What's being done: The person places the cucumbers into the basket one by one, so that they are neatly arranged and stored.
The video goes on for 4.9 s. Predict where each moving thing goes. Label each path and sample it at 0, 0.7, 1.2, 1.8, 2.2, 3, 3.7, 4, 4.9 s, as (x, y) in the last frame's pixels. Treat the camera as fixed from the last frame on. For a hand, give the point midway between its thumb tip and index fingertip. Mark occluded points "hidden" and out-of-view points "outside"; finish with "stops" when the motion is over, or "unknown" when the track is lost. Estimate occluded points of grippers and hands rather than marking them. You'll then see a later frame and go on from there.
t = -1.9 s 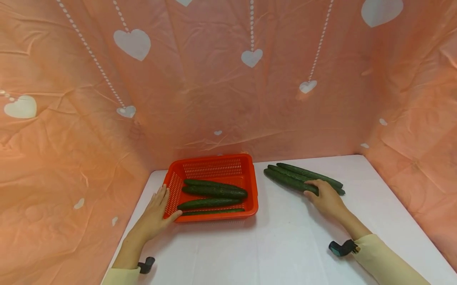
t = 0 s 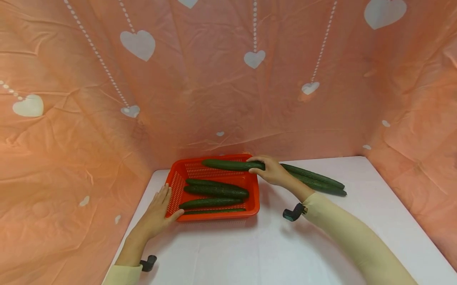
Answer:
dark green cucumber: (233, 165) (220, 168) (217, 171) (216, 172) (218, 175) stops
right hand: (245, 167) (229, 169) (225, 168) (226, 167) (230, 164) (271, 168) (304, 176) (317, 182) (318, 191)

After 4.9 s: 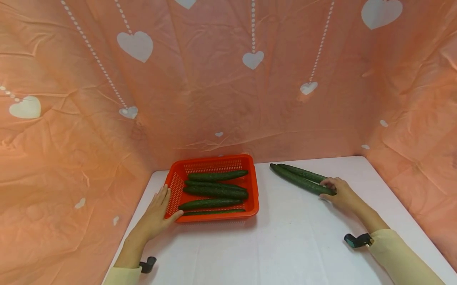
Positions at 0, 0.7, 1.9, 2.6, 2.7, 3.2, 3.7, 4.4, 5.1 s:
long dark green cucumber: (302, 182) (302, 181) (283, 173) (246, 178) (240, 179) (221, 177) (215, 176) (213, 178) (213, 183)
right hand: (317, 192) (315, 189) (299, 179) (263, 183) (258, 184) (235, 181) (227, 178) (221, 179) (227, 173)

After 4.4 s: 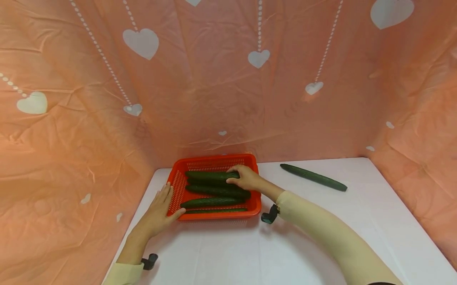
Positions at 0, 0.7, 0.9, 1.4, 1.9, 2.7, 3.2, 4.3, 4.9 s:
dark green cucumber: (314, 177) (314, 177) (314, 177) (314, 177) (314, 177) (314, 177) (314, 177) (309, 173) (291, 169)
right hand: (224, 178) (230, 172) (239, 169) (265, 170) (291, 170) (317, 174) (320, 178) (319, 179) (303, 173)

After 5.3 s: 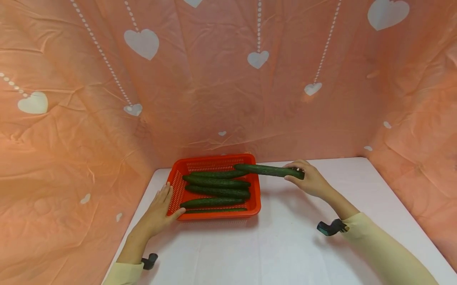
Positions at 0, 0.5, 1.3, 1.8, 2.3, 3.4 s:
dark green cucumber: (269, 170) (247, 178) (217, 191) (211, 195) (211, 199) (214, 203)
right hand: (282, 174) (258, 181) (228, 191) (222, 194) (220, 197) (271, 178)

